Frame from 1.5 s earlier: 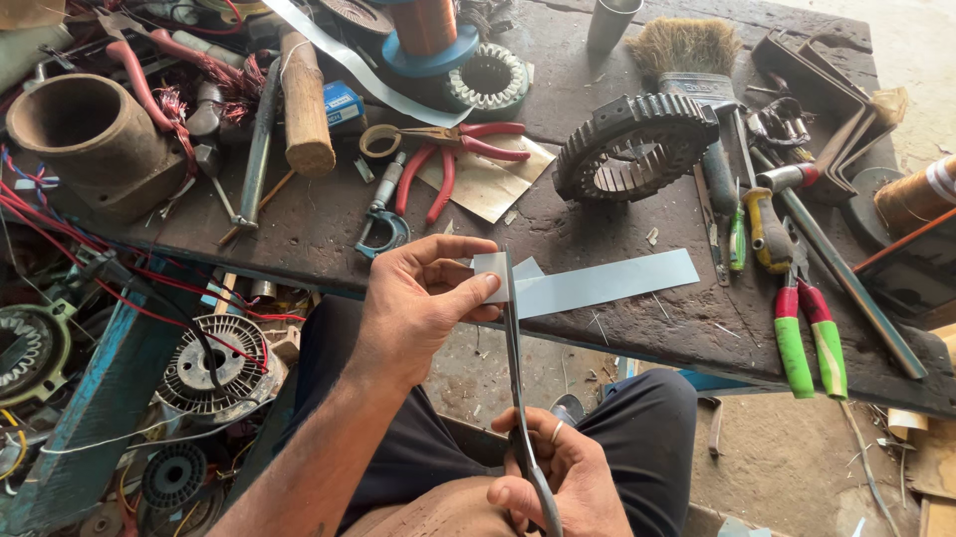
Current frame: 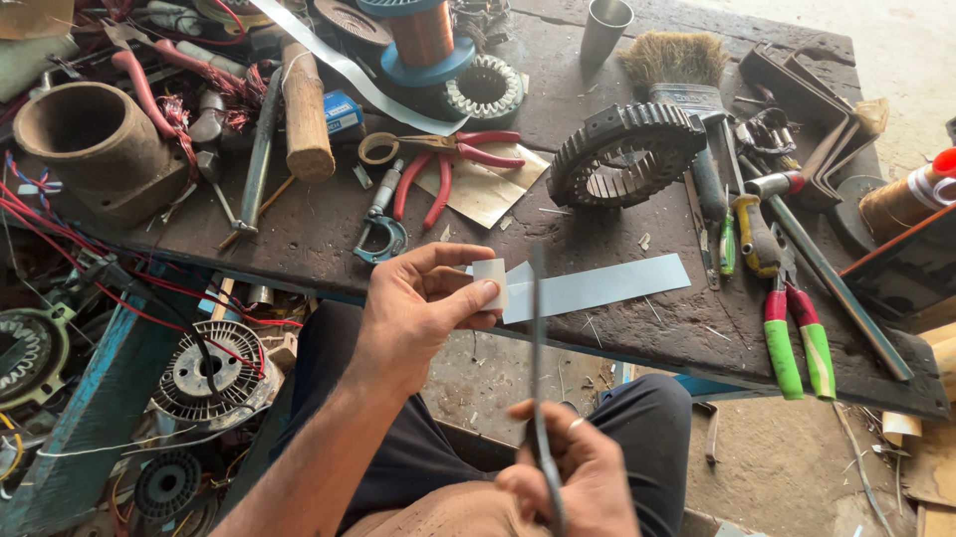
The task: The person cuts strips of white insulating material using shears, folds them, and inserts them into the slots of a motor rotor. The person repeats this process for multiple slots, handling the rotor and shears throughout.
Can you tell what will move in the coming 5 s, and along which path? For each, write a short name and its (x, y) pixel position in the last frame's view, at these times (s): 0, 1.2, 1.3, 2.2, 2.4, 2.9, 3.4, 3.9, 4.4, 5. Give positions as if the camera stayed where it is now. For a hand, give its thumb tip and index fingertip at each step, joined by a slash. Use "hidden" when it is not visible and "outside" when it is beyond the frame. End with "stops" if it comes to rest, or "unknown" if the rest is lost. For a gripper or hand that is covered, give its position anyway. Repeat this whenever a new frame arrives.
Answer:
black-handled scissors: (539, 410) (722, 289) stops
small white folded insulation piece: (490, 282) (572, 403) (571, 407) (560, 414) (558, 413) (555, 413) (559, 402) (582, 405) (565, 415) hidden
left hand: (491, 286)/(492, 255) (547, 398)/(546, 385) (546, 402)/(546, 389) (551, 407)/(562, 405) (549, 406)/(557, 403) (550, 397)/(559, 396) (557, 396)/(550, 401) (569, 410)/(547, 411) (554, 413)/(572, 405) (564, 420)/(576, 402)
right hand: (498, 479)/(510, 412) (576, 424)/(567, 388) (572, 422)/(569, 390) (569, 411)/(572, 400) (568, 410)/(569, 399) (566, 409)/(566, 399) (563, 415)/(564, 402) (601, 403)/(585, 389) (567, 412)/(541, 406) (560, 422)/(552, 398)

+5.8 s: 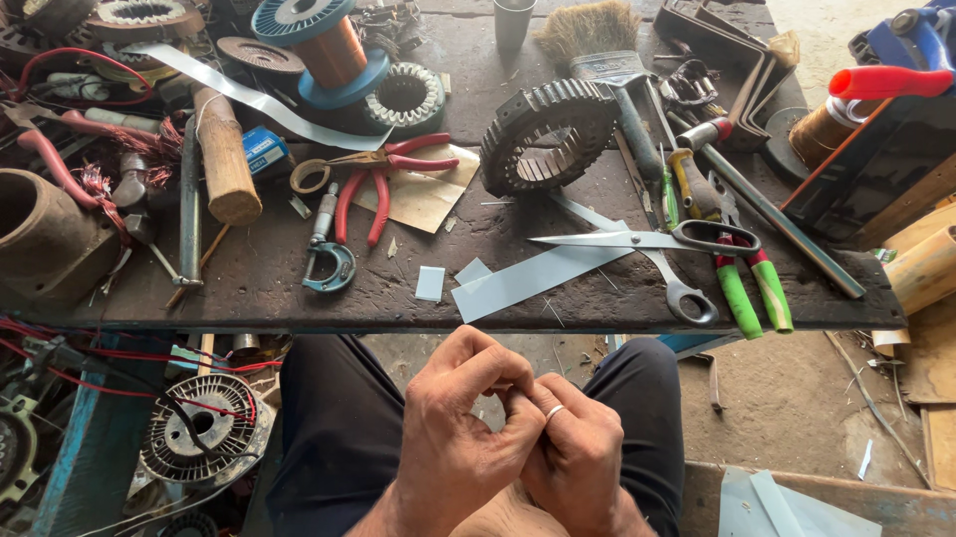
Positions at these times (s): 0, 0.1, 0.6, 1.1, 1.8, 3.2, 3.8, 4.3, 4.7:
small white folded insulation piece: hidden hidden hidden hidden (498, 381) (507, 394) (512, 384) (530, 342) (538, 222)
left hand: (522, 393)/(526, 382) (522, 391)/(526, 384) (520, 388)/(531, 388) (488, 391)/(507, 397) (488, 372)/(480, 360) (491, 386)/(502, 379) (504, 368)/(495, 380) (525, 367)/(516, 333) (524, 209)/(534, 200)
right hand: (511, 402)/(511, 376) (516, 403)/(514, 374) (532, 394)/(527, 364) (514, 398)/(508, 374) (510, 418)/(514, 336) (516, 394)/(513, 377) (518, 387)/(515, 370) (552, 332)/(540, 315) (547, 210)/(528, 214)

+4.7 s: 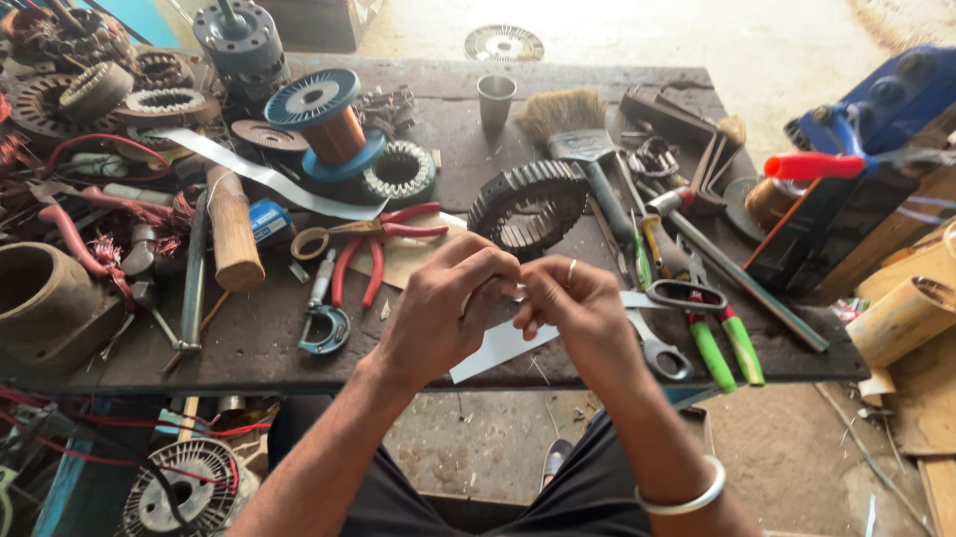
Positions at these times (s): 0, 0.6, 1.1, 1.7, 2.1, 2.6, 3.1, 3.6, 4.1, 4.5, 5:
small white folded insulation piece: (520, 289) hidden hidden hidden hidden (532, 305) (530, 291) (540, 254) hidden hidden hidden
left hand: (507, 279)/(515, 272) (521, 294)/(526, 275) (535, 276)/(534, 271) (535, 279)/(543, 279) (515, 285)/(527, 295) (514, 294)/(515, 287) (501, 257)/(499, 252) (573, 181)/(548, 169) (563, 186)/(540, 169) stops
right hand: (528, 279)/(512, 282) (528, 290)/(523, 281) (532, 298)/(524, 273) (542, 293)/(542, 275) (534, 301)/(531, 284) (520, 321)/(533, 290) (525, 302)/(536, 283) (541, 255)/(544, 258) (530, 259)/(534, 256) (525, 257)/(531, 251) (523, 254)/(536, 244)

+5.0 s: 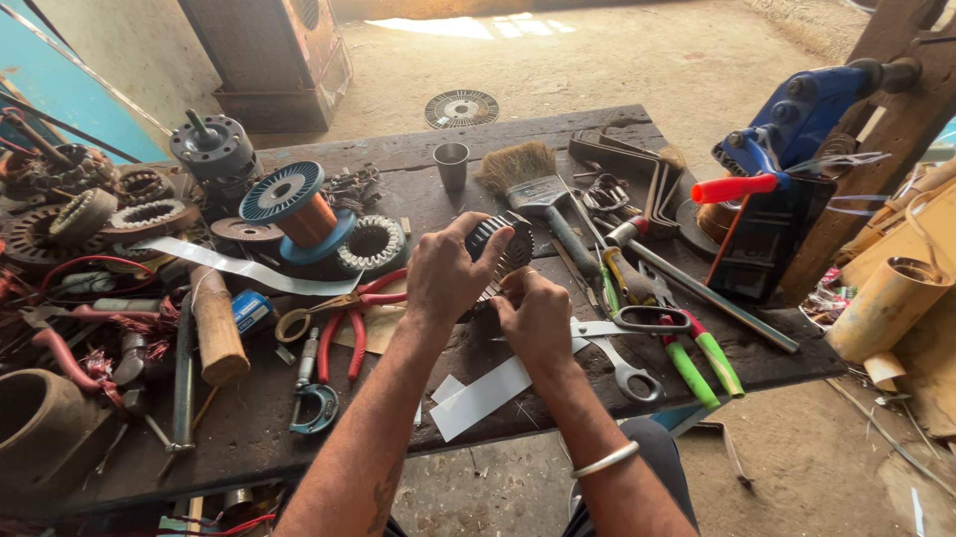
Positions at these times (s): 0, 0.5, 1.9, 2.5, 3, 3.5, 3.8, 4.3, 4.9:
dark slotted motor core ring: (494, 257) (496, 257) (494, 262) (498, 277) (502, 280) (494, 289) (494, 288) (494, 288) (485, 298)
left hand: (510, 232)/(491, 224) (514, 233)/(490, 220) (507, 238)/(493, 223) (492, 221)/(510, 232) (518, 258)/(567, 239) (526, 241)/(510, 203) (474, 278)/(473, 248) (460, 280)/(476, 286) (480, 310)/(458, 300)
right hand: (492, 298)/(503, 287) (503, 299)/(505, 297) (494, 298)/(533, 235) (556, 287)/(534, 277) (569, 272)/(548, 262) (550, 281)/(560, 230) (524, 313)/(542, 225) (514, 322)/(536, 225) (526, 261)/(508, 236)

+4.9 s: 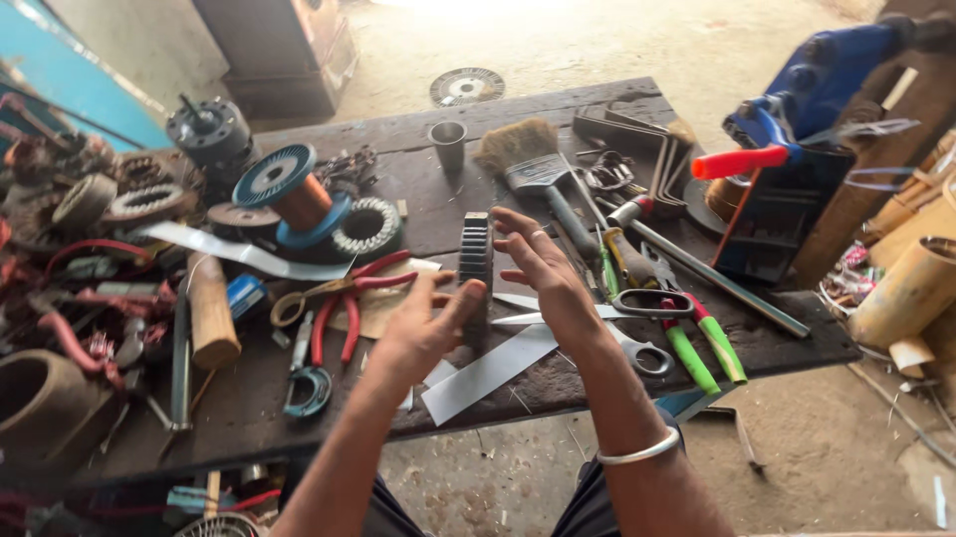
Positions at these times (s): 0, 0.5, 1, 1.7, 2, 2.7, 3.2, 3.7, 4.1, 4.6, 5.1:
small white folded insulation piece: hidden hidden hidden (361, 393) (337, 462) (341, 482) (338, 484) (335, 486) (406, 473) (438, 495) (438, 508)
dark slotted motor core ring: (475, 279) (459, 277) (457, 276) (462, 272) (449, 237) (450, 217) stops
flat white insulation strip: (496, 367) (496, 367) (496, 367) (496, 367) (496, 367) (496, 367) (496, 367) (484, 364) (455, 389) stops
small rectangular insulation piece: (406, 400) (406, 400) (406, 400) (406, 400) (406, 400) (406, 400) (324, 372) (316, 373) stops
small square insulation offcut: (439, 373) (439, 373) (439, 373) (439, 373) (439, 373) (439, 373) (352, 367) (344, 369) stops
left hand: (468, 291)/(449, 281) (445, 317)/(443, 312) (458, 313)/(453, 311) (352, 399)/(346, 393) (320, 458)/(315, 448) (363, 475)/(364, 408) (306, 452)/(309, 378) (350, 473)/(348, 408) (393, 481)/(405, 457) (407, 517)/(417, 474) (421, 523)/(421, 515)
right hand: (516, 241)/(499, 215) (471, 238)/(450, 222) (469, 236)/(451, 224) (493, 230)/(476, 228) (485, 194)/(473, 191) (455, 300)/(452, 304) (367, 391)/(353, 365) (500, 372)/(507, 339) (454, 452)/(450, 421) (458, 498)/(453, 480) (446, 517)/(444, 504)

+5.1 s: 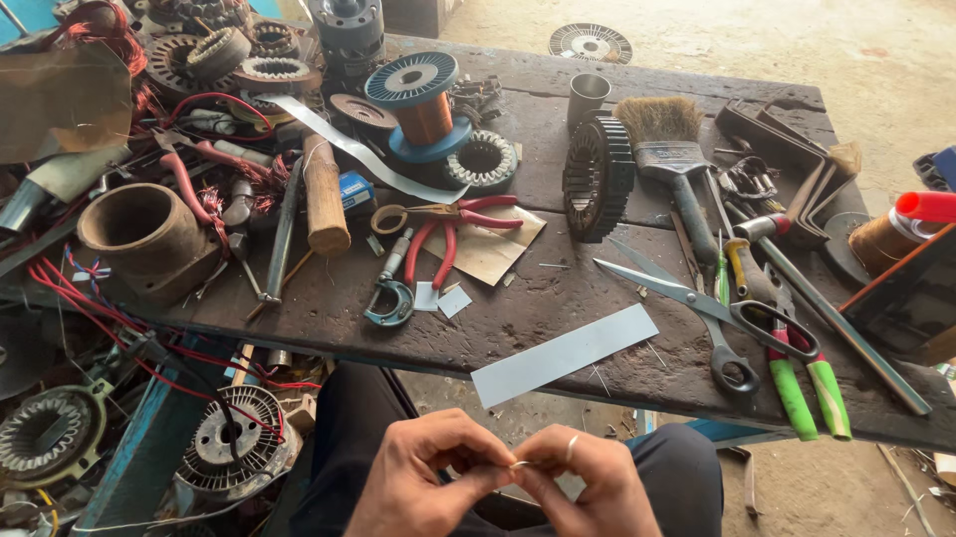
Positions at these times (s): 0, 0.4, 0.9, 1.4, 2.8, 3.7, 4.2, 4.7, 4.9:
small white folded insulation piece: (517, 465) (527, 452) (539, 437) (549, 424) (516, 452) (517, 478) (576, 456) (608, 482) (640, 459)
long wavy insulation strip: (356, 149) (356, 149) (356, 149) (356, 149) (356, 149) (356, 149) (356, 149) (460, 178) (513, 242)
left hand: (504, 475)/(504, 467) (498, 469)/(485, 459) (513, 461)/(485, 457) (520, 452)/(522, 416) (507, 458)/(513, 427) (517, 455)/(488, 453) (449, 246)/(433, 240) (461, 170)/(473, 150) (477, 234)/(491, 205)
right hand: (518, 475)/(519, 462) (513, 476)/(498, 453) (517, 468)/(508, 447) (563, 431)/(536, 414) (515, 458)/(514, 442) (504, 470)/(509, 449) (574, 472)/(566, 443) (642, 485)/(601, 475) (635, 466)/(613, 451)

